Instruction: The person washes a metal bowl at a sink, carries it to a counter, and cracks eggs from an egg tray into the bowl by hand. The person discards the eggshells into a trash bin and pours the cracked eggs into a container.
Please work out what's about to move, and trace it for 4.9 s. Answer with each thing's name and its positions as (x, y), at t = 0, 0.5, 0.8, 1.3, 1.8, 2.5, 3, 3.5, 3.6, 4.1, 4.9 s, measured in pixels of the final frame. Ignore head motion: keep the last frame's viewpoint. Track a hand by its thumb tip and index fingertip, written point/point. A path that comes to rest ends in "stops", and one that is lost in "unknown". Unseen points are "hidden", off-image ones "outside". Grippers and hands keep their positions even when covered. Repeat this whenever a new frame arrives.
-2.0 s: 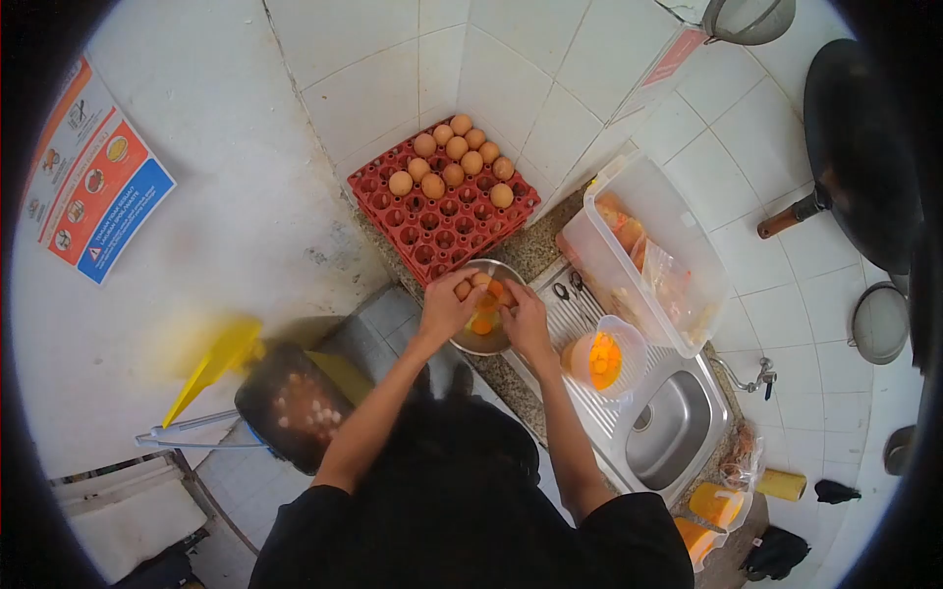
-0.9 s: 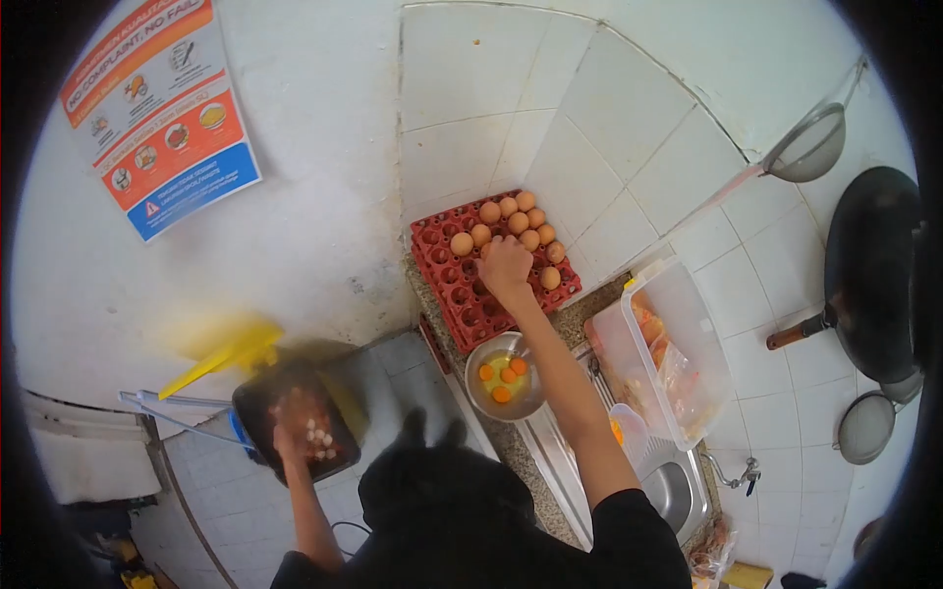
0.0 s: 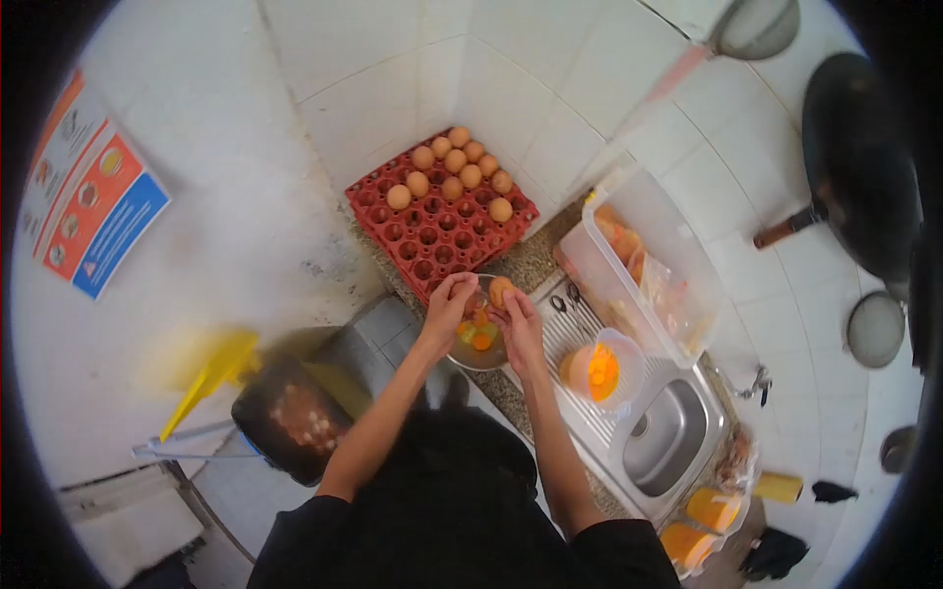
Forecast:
metal bowl: (480, 327) (480, 327) (480, 327) (480, 327) (480, 327) (480, 327) (482, 322) (510, 342) (536, 353) (659, 389) (622, 351)
brown egg: (469, 302) (461, 304) (463, 308) (464, 310) (460, 311) (469, 325) hidden hidden hidden hidden hidden
brown egg: (500, 292) (486, 306) (489, 310) (488, 308) (488, 307) (496, 307) hidden hidden hidden hidden hidden
left hand: (474, 280)/(477, 279) (482, 306)/(479, 292) (482, 309)/(479, 296) (484, 311)/(478, 297) (478, 311)/(475, 298) (475, 296)/(483, 298) (288, 367)/(296, 361) (288, 444)/(296, 450) (306, 438)/(312, 446) (311, 398)/(315, 402) (348, 305)/(346, 325)
right hand: (507, 294)/(503, 286) (496, 306)/(487, 301) (499, 306)/(491, 300) (497, 311)/(495, 300) (499, 313)/(495, 299) (495, 322)/(512, 300) (507, 352)/(527, 342) (529, 385)/(544, 361) (551, 401)/(570, 375) (655, 437)/(689, 419) (608, 401)/(635, 390)

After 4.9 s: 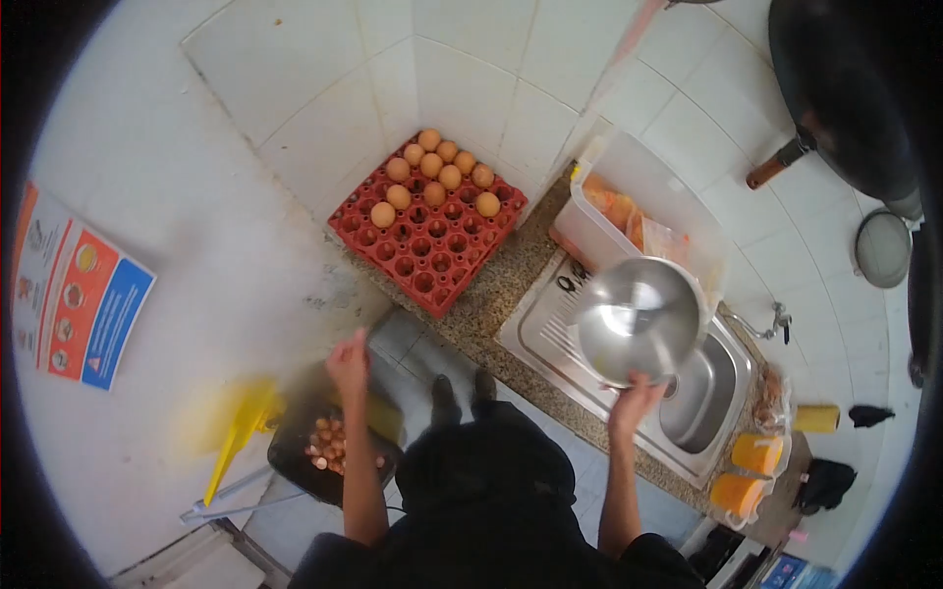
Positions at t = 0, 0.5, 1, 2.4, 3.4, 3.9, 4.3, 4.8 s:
metal bowl: (639, 322) (502, 310) stops
brown egg: hidden hidden hidden (500, 299) (498, 299) (502, 295) (510, 294) (353, 349)
brown egg: (449, 177) (449, 177) (449, 177) (518, 293) (513, 320) hidden hidden hidden
left hand: (357, 333)/(359, 354) (410, 205)/(389, 180) (414, 191)/(401, 186) (479, 270)/(505, 277) (500, 299)/(502, 288) (495, 300)/(498, 282) (496, 286)/(502, 283) (338, 338)/(346, 337)
right hand: (635, 374)/(659, 357) (528, 333)/(532, 322) (555, 326)/(578, 303) (516, 296)/(532, 274) (508, 297)/(497, 294) (512, 298)/(508, 287) (506, 300)/(527, 286) (492, 226)/(507, 207)

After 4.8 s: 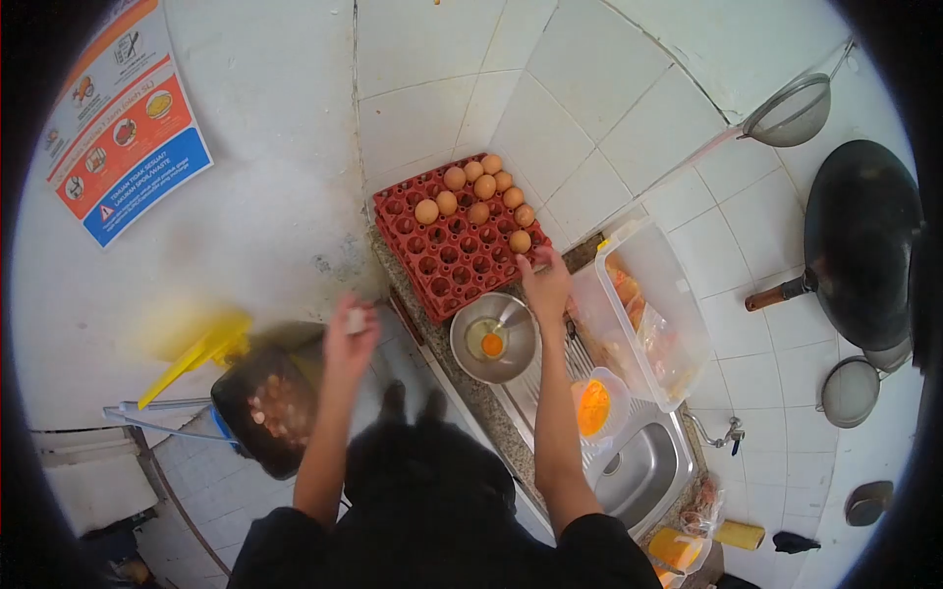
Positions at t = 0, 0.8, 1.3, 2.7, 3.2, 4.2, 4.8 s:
brown egg: hidden (519, 334) (521, 331) (509, 349) (486, 346) hidden hidden
brown egg: (520, 241) (493, 312) (493, 330) (385, 244) (419, 266) (494, 325) (501, 321)
left hand: (346, 304)/(353, 306) (472, 290)/(494, 294) (491, 301)/(509, 315) (360, 233)/(381, 221) (418, 253)/(431, 242) (503, 332)/(510, 313) (505, 325)/(516, 308)
right hand: (521, 261)/(539, 251) (501, 320)/(518, 303) (523, 326)/(529, 317) (515, 333)/(514, 331) (494, 323)/(490, 317) (510, 329)/(515, 322) (521, 338)/(526, 326)

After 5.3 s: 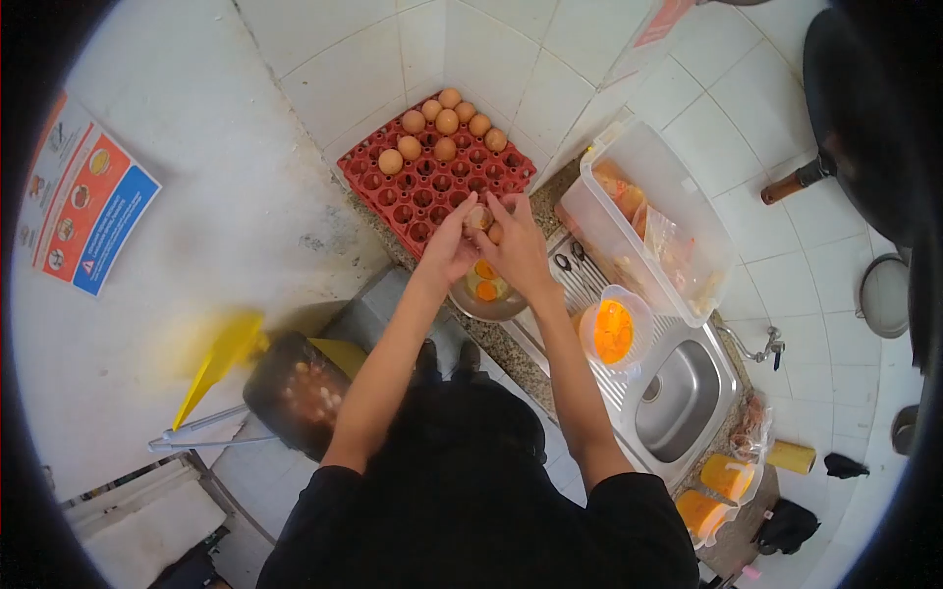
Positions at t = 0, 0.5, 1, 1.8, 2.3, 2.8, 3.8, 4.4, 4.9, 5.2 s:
brown egg: (495, 233) hidden hidden hidden (506, 280) (501, 269) (486, 237) (502, 277) (513, 304) (519, 319)
brown egg: (479, 125) (479, 125) (464, 112) (497, 260) (485, 253) (493, 257) (446, 227) hidden hidden hidden
brown egg: (445, 149) (445, 149) (445, 149) (445, 149) (445, 149) (445, 149) (445, 149) (465, 124) (478, 125) (478, 125)
left hand: (471, 197)/(490, 203) (270, 369)/(271, 372) (322, 332)/(320, 329) (485, 236)/(504, 246) (492, 246)/(490, 241) (493, 263)/(494, 239) (428, 201)/(445, 207) (283, 412)/(292, 407) (395, 139)/(390, 128) (413, 121)/(414, 109)
right hand: (475, 234)/(489, 202) (479, 143)/(491, 138) (466, 115)/(469, 115) (508, 250)/(510, 241) (501, 255)/(494, 249) (495, 254)/(502, 244) (458, 230)/(471, 209) (447, 131)/(468, 125) (485, 183)/(483, 187) (521, 297)/(514, 295)

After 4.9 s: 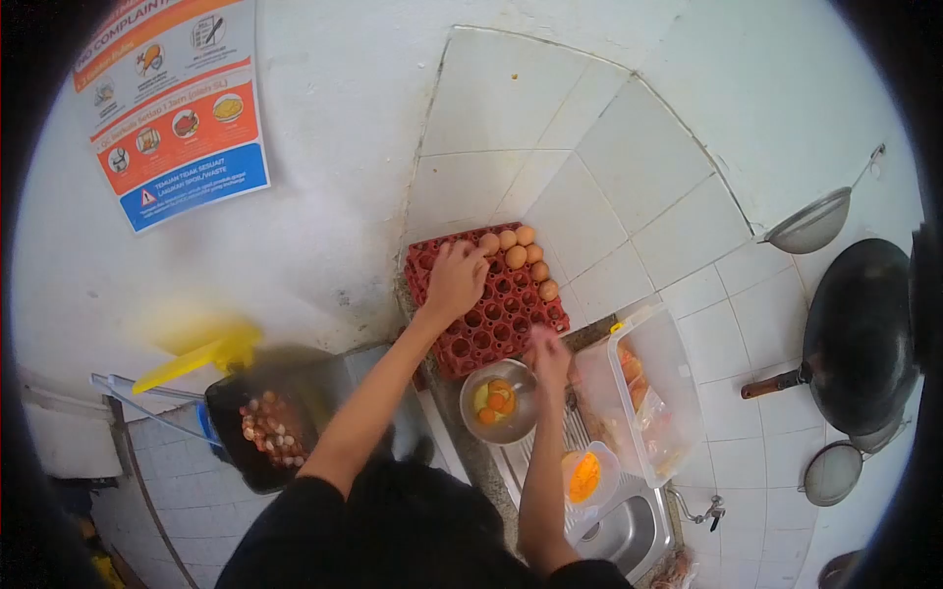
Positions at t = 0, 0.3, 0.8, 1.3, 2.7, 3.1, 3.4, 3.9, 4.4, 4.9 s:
brown egg: (521, 438) (519, 450) (579, 402) (525, 406) hidden hidden hidden hidden hidden hidden
brown egg: (489, 243) (492, 240) (532, 369) hidden (501, 385) hidden hidden hidden (511, 400) (497, 391)
brown egg: (516, 256) (516, 256) (516, 256) (516, 256) (516, 256) (516, 256) (515, 256) (502, 383) (535, 408) (524, 403)
left hand: (484, 264)/(484, 252) (494, 247)/(498, 236) (533, 349)/(545, 356) (531, 376)/(532, 369) (511, 360)/(515, 372) (258, 377)/(270, 382) (260, 401)/(267, 404) (496, 356)/(509, 366) (517, 385)/(521, 386) (509, 378)/(511, 376)
right hand: (535, 331)/(531, 332) (528, 433)/(520, 429) (568, 397)/(586, 391) (537, 390)/(531, 381) (523, 392)/(531, 388) (520, 268)/(534, 264) (507, 259)/(520, 256) (508, 389)/(518, 385) (537, 400)/(537, 397) (539, 393)/(529, 389)

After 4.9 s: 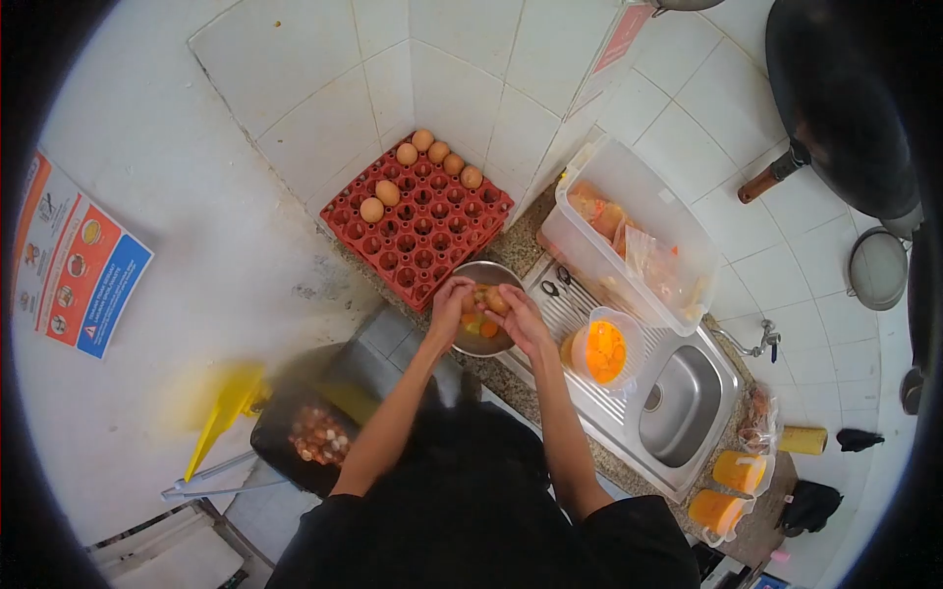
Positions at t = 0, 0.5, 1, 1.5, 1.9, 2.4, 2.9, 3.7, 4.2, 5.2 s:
brown egg: (469, 300) (469, 307) (470, 313) (470, 320) (349, 329) (389, 308) (432, 285) (471, 289) hidden hidden
brown egg: (497, 300) (487, 301) (490, 296) (496, 286) (341, 299) hidden hidden hidden hidden hidden
brown egg: (407, 153) (407, 153) (407, 153) (407, 153) (407, 153) (403, 155) (460, 225) (505, 292) (485, 291) (492, 278)
left hand: (469, 283)/(473, 279) (488, 302)/(490, 288) (481, 301)/(482, 288) (473, 287)/(484, 291) (332, 300)/(344, 296) (277, 428)/(284, 423) (406, 260)/(432, 262) (461, 268)/(472, 268) (480, 291)/(479, 280) (472, 269)/(486, 271)
right hand: (505, 285)/(496, 285) (491, 295)/(484, 290) (497, 304)/(488, 289) (487, 294)/(502, 282) (469, 254)/(474, 244) (409, 154)/(394, 147) (446, 236)/(462, 208) (524, 273)/(509, 268) (486, 288)/(478, 289) (487, 289)/(504, 271)

